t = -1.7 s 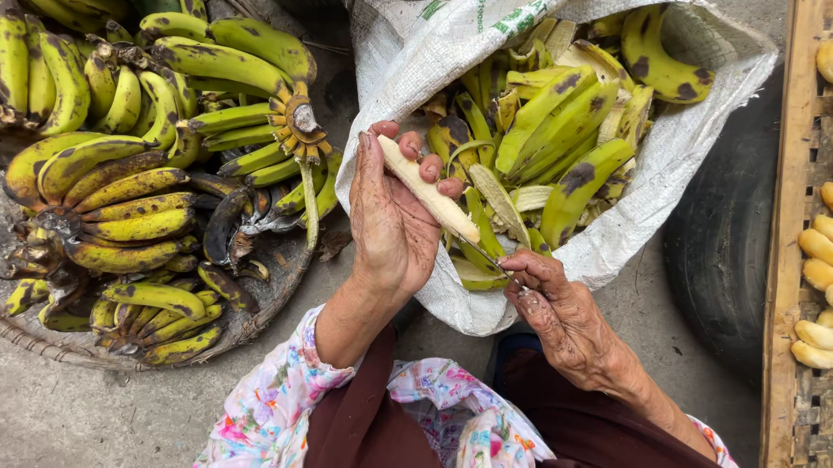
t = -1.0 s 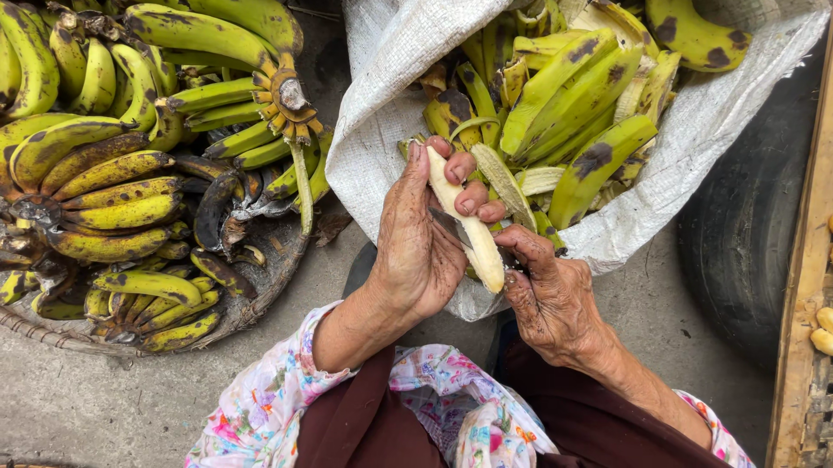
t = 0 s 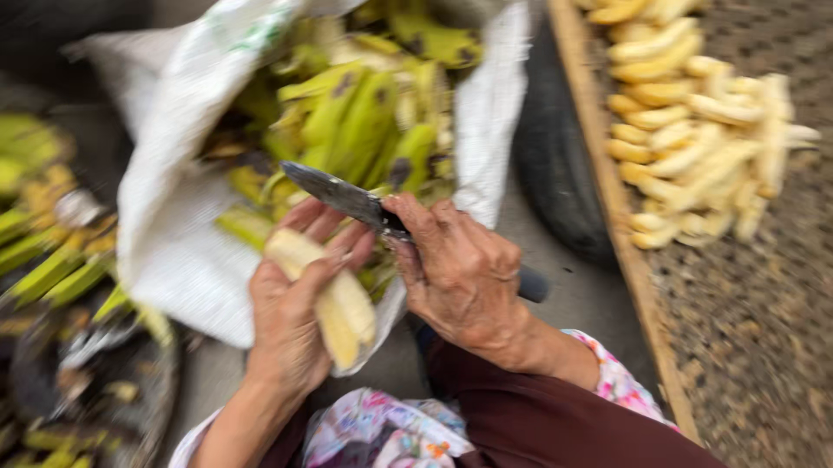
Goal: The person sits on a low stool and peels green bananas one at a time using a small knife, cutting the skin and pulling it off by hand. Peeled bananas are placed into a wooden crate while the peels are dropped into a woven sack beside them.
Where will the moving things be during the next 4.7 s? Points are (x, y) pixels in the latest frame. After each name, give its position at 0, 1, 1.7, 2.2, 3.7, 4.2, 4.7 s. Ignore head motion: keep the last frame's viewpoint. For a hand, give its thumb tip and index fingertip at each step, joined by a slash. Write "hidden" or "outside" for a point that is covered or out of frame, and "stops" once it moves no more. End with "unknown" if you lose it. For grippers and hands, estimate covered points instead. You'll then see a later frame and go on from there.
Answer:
black-handled knife: (377, 212) hidden (558, 253) hidden (559, 238) (554, 182) (433, 158)
bunch of green bananas: (39, 227) (39, 227) (43, 232) (32, 269) (5, 328) (13, 326) (76, 276)
left hand: (340, 253)/(321, 212) (185, 294)/(131, 262) (149, 227)/(133, 176) outside (27, 338)/outside (3, 355)/outside (96, 355)/outside
right hand: (395, 245)/(398, 197) (554, 213)/(552, 194) (534, 174)/(528, 169) unknown

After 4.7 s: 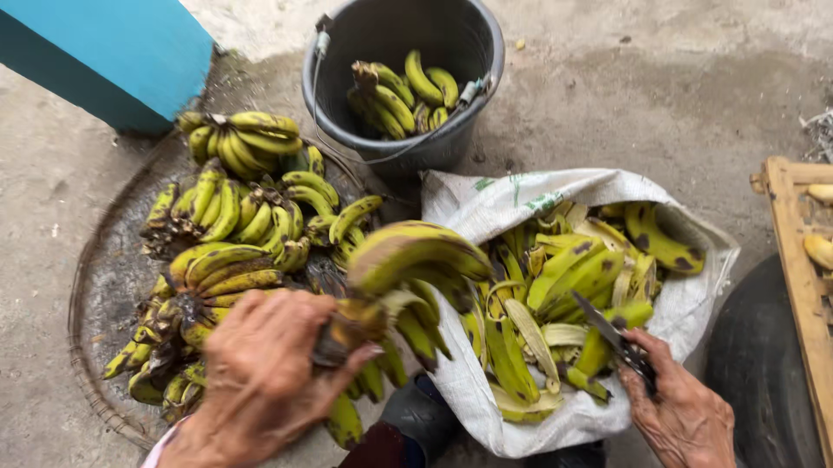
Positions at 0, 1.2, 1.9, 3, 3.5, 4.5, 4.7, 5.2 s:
black-handled knife: (614, 338) (605, 335) (599, 326) (636, 339) (641, 350) (671, 364) (619, 367) (576, 375)
bunch of green bananas: (397, 296) (534, 342) (540, 347) (584, 343) stops
green banana with a dark tip: hidden (468, 272) (492, 276) (448, 287) (443, 288) (485, 284) (554, 317) (570, 362)
left hand: (375, 343)/(335, 302) (484, 298)/(458, 249) (523, 325)/(503, 252) (441, 258)/(436, 227) (474, 299)/(442, 267) (478, 299)/(494, 266) (549, 340)/(543, 290) (577, 383)/(560, 340)
right hand: (628, 371)/(637, 337) (592, 362)/(605, 333) (583, 353)/(596, 311) (597, 354)/(610, 333) (604, 363)/(614, 344) (687, 369)/(642, 336) (649, 413)/(631, 356) (607, 417)/(601, 357)

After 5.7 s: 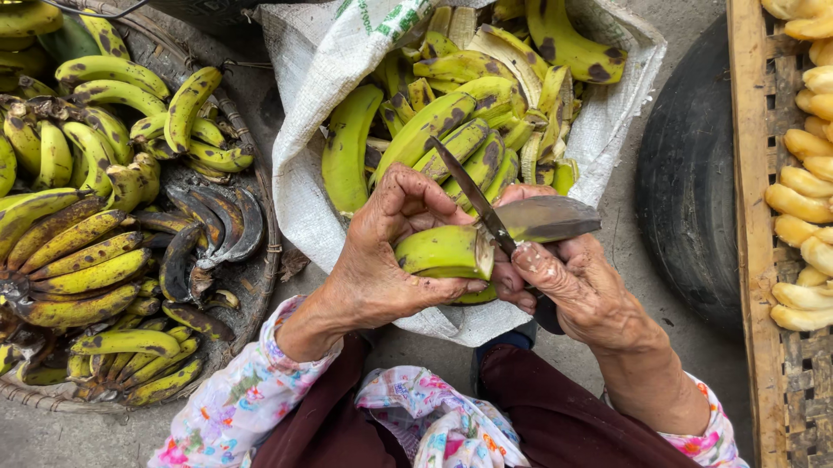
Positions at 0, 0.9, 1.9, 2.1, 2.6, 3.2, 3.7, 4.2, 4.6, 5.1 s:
black-handled knife: (489, 218) (562, 88) (531, 219) (612, 148) (672, 166) (464, 239) (448, 252) (427, 224) (482, 237) (547, 244)
green banana with a dark tip: (456, 247) (350, 145) (454, 195) (468, 205) (441, 217) (394, 178) (408, 198) (432, 219) (421, 218) (522, 212)
short banana peel: hidden hidden hidden (503, 193) (546, 170) (537, 75) stops
left hand: (477, 284)/(449, 204) (363, 150)/(350, 90) (466, 234)/(452, 149) (468, 236)/(466, 162) (449, 217)/(445, 141) (342, 137)/(376, 92) (363, 149)/(404, 111) (329, 153)/(441, 132) (471, 225)/(432, 137) (450, 213)/(492, 150)
right hand: (523, 249)/(498, 209) (590, 151)/(694, 46) (496, 205)/(518, 188) (516, 211)/(527, 192) (577, 176)/(591, 164) (506, 276)/(483, 233) (489, 273)/(470, 238) (483, 263)/(472, 221) (481, 246)/(476, 203) (504, 236)/(524, 182)

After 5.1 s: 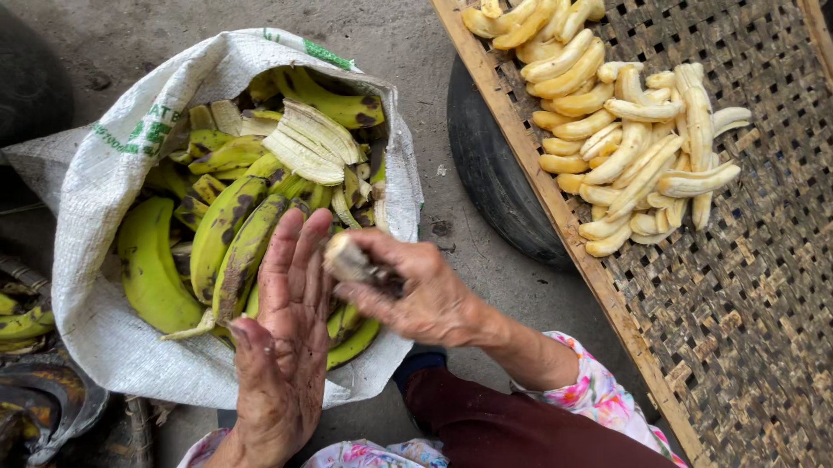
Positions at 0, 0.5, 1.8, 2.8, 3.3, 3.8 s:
black-handled knife: (383, 276) hidden (284, 295) (329, 267) (369, 205) (306, 207)
spotted green banana: hidden (260, 232) (259, 323) (301, 327) (54, 305) (225, 274)
left hand: (243, 302)/(288, 219) (316, 258)/(283, 180) (264, 306)/(259, 266) (340, 336)/(292, 288) outside (130, 287)/(149, 235)

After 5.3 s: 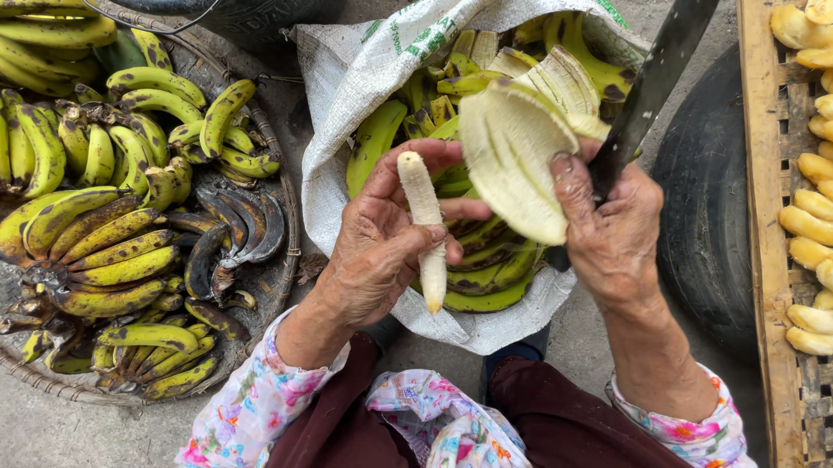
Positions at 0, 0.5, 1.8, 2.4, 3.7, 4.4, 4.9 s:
black-handled knife: (638, 110) (530, 225) (433, 249) (442, 219) hidden (581, 118) (464, 218)
spotted green banana: (424, 227) (368, 165) (418, 217) (469, 259) hidden hidden hidden
spotted green banana: hidden hidden hidden hidden (494, 190) (360, 181) (443, 233)
curved green banana: hidden hidden hidden hidden (539, 199) (550, 144) (515, 133)
green banana peel: (515, 159) (551, 181) (551, 181) (551, 181) hidden hidden hidden
left hand: (445, 229)/(438, 146) (295, 127)/(315, 105) (354, 158)/(380, 143) (410, 179)/(450, 179) (487, 239)/(492, 165) (360, 171)/(363, 135) (455, 236)/(460, 205)
right hand: (554, 163)/(550, 141) (546, 261)/(536, 205) (491, 283)/(483, 254) (496, 273)/(503, 242) unknown

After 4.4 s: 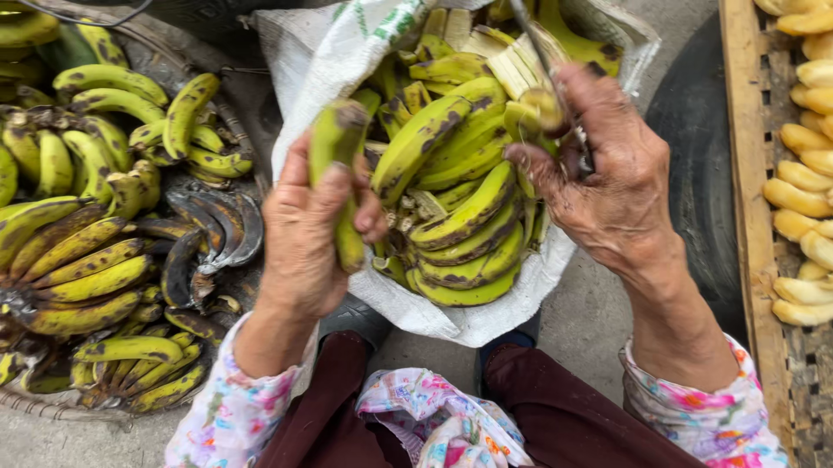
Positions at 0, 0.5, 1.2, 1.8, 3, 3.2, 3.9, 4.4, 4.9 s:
black-handled knife: (562, 97) (447, 209) (538, 160) (537, 175) (478, 187) (504, 141) (613, 138) (437, 222) (694, 214)
spotted green banana: (336, 175) (427, 225) (372, 236) (430, 249) (423, 214) (442, 230) (435, 219) (405, 219) (408, 228)
curved green banana: (531, 127) (493, 116) stops
green banana peel: hidden hidden hidden hidden hidden hidden (495, 214) (530, 92) (530, 92)
left hand: (334, 165)/(335, 127) (439, 228)/(443, 195) (447, 251)/(413, 214) (444, 261)/(406, 215) (419, 204)/(411, 181) (425, 229)/(433, 196) (442, 228)/(432, 159) (308, 180)/(397, 140) (273, 192)/(410, 151)
right hand: (516, 158)/(550, 79) (501, 248)/(499, 161) (546, 220)/(522, 181) (483, 265)/(477, 252) (461, 226)/(465, 204) (477, 224)/(479, 206) (526, 198)/(531, 174) (447, 269)/(442, 206) (544, 226)/(552, 204)

